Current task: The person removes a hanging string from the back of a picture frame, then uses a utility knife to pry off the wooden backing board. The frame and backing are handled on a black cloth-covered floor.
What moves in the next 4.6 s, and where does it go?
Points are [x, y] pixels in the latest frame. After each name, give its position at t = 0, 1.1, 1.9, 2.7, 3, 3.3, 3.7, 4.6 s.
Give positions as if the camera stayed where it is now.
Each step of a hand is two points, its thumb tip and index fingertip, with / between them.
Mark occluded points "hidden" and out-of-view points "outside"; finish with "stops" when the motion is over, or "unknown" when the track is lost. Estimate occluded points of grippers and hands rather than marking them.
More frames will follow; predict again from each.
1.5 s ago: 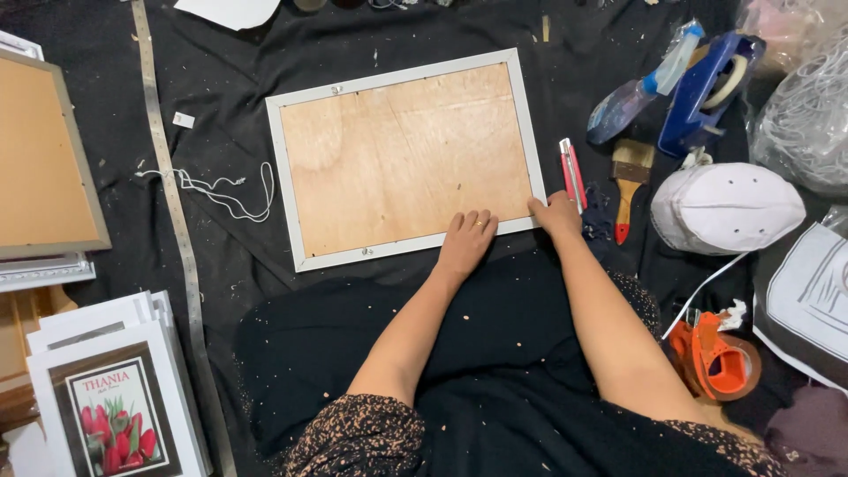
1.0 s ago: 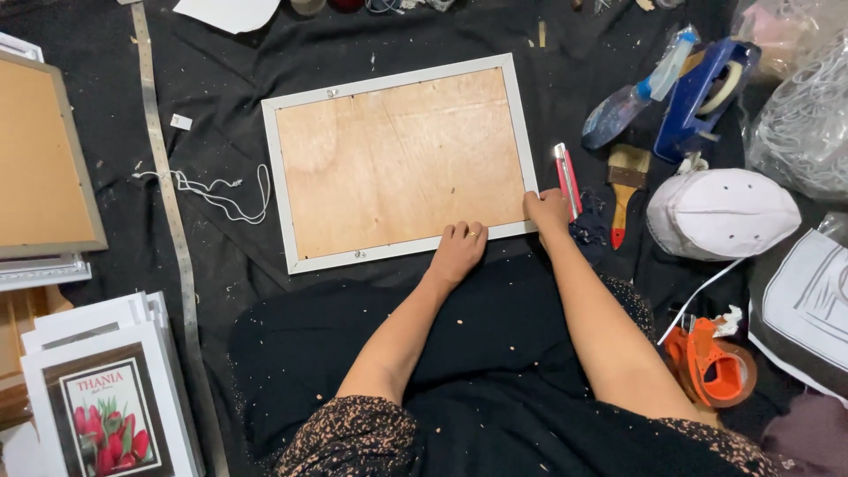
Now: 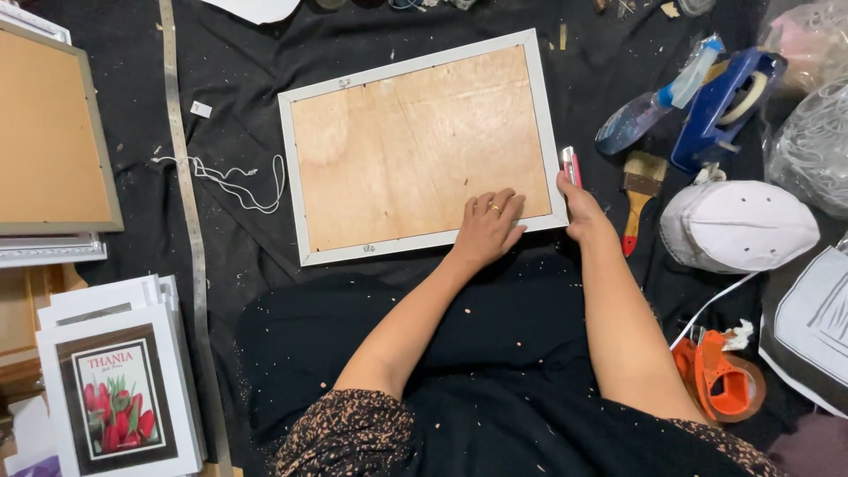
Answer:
white picture frame: [421, 148] [419, 150] [421, 153] [418, 165] [412, 168] [404, 163] [409, 162] [412, 161]
wooden backing board: [421, 148] [419, 150] [421, 152] [418, 164] stops
red utility knife: [571, 168] [571, 168] [571, 168] [571, 168] [557, 172] [513, 120] [334, 80] [316, 78]
left hand: [524, 225]/[520, 197] [542, 232]/[550, 208] [540, 234]/[553, 209] [537, 241]/[555, 221] [537, 230]/[541, 227] [534, 227]/[538, 223] [511, 229]/[520, 224] [499, 233]/[506, 218]
right hand: [556, 167]/[544, 183] [540, 172]/[533, 182] [546, 169]/[535, 183] [545, 183]/[552, 194] [574, 184]/[583, 184] [562, 161]/[577, 148] [420, 122]/[417, 100] [373, 113]/[375, 96]

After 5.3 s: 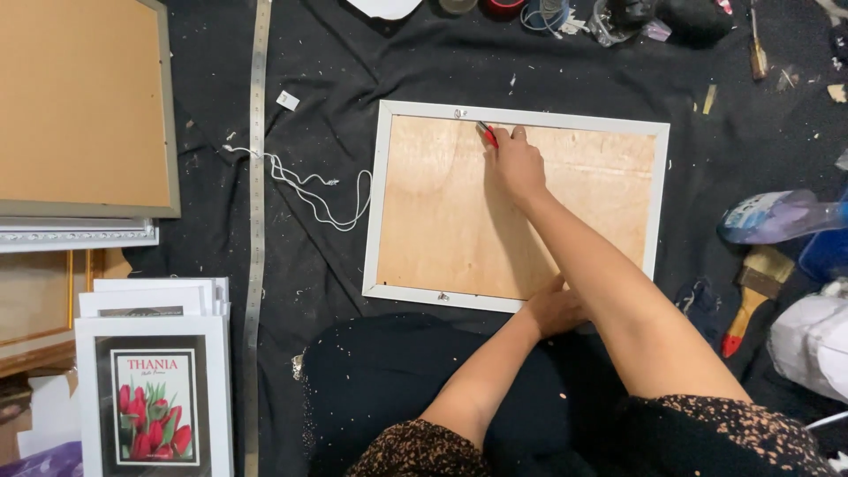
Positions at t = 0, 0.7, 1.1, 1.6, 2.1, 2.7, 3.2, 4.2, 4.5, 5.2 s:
white picture frame: [515, 209] [519, 214] [515, 216] [524, 229] [530, 233] [518, 226] [550, 235] [542, 239] [540, 242] [549, 243]
wooden backing board: [514, 209] [514, 209] [514, 209] [514, 209] [522, 217] [523, 213] [564, 212] [571, 208] [578, 212] [574, 199]
red utility knife: [490, 136] [524, 100] [577, 131] [702, 258] [718, 301] stops
left hand: [595, 308]/[606, 290] [594, 305]/[616, 309] [602, 316]/[620, 308] [617, 317]/[633, 315] [592, 310]/[614, 295] [390, 256]/[365, 253] [409, 252]/[405, 241] [401, 282]/[401, 252] [416, 309]/[414, 268] [414, 278]/[411, 276]
right hand: [490, 151]/[497, 134] [526, 108]/[515, 116] [575, 138]/[584, 136] [674, 262]/[688, 246] [656, 264]/[643, 266] [662, 262]/[652, 262] [723, 274]/[710, 275] [730, 268]/[696, 256] [728, 272]/[701, 257] [721, 251]/[713, 280]

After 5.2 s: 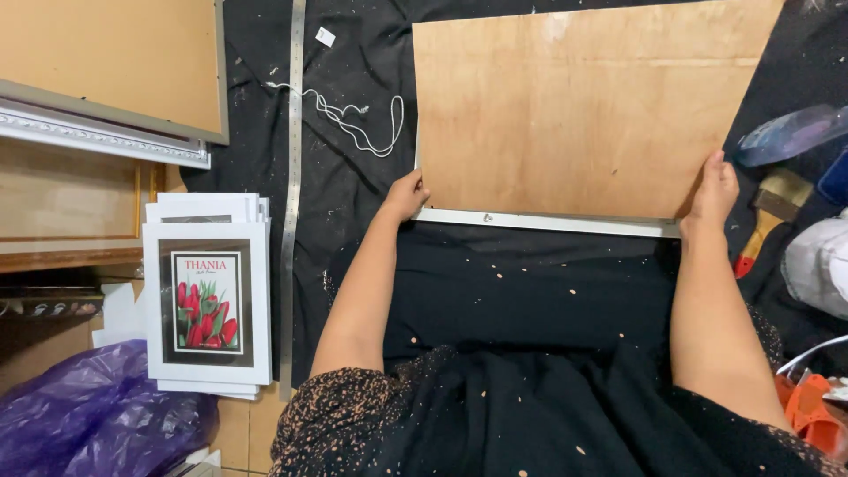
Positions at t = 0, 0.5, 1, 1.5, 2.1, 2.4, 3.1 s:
wooden backing board: [580, 113] [498, 66] [335, 61] [330, 70] [334, 73] stops
left hand: [427, 192]/[425, 189] [357, 147]/[366, 149] [298, 186]/[298, 184] [337, 177]/[325, 187] [366, 160]/[338, 168] stops
right hand: [722, 149]/[713, 180] [710, 89]/[679, 89] [463, 196]/[464, 195] [445, 225]/[441, 198] [441, 220]/[441, 202] stops

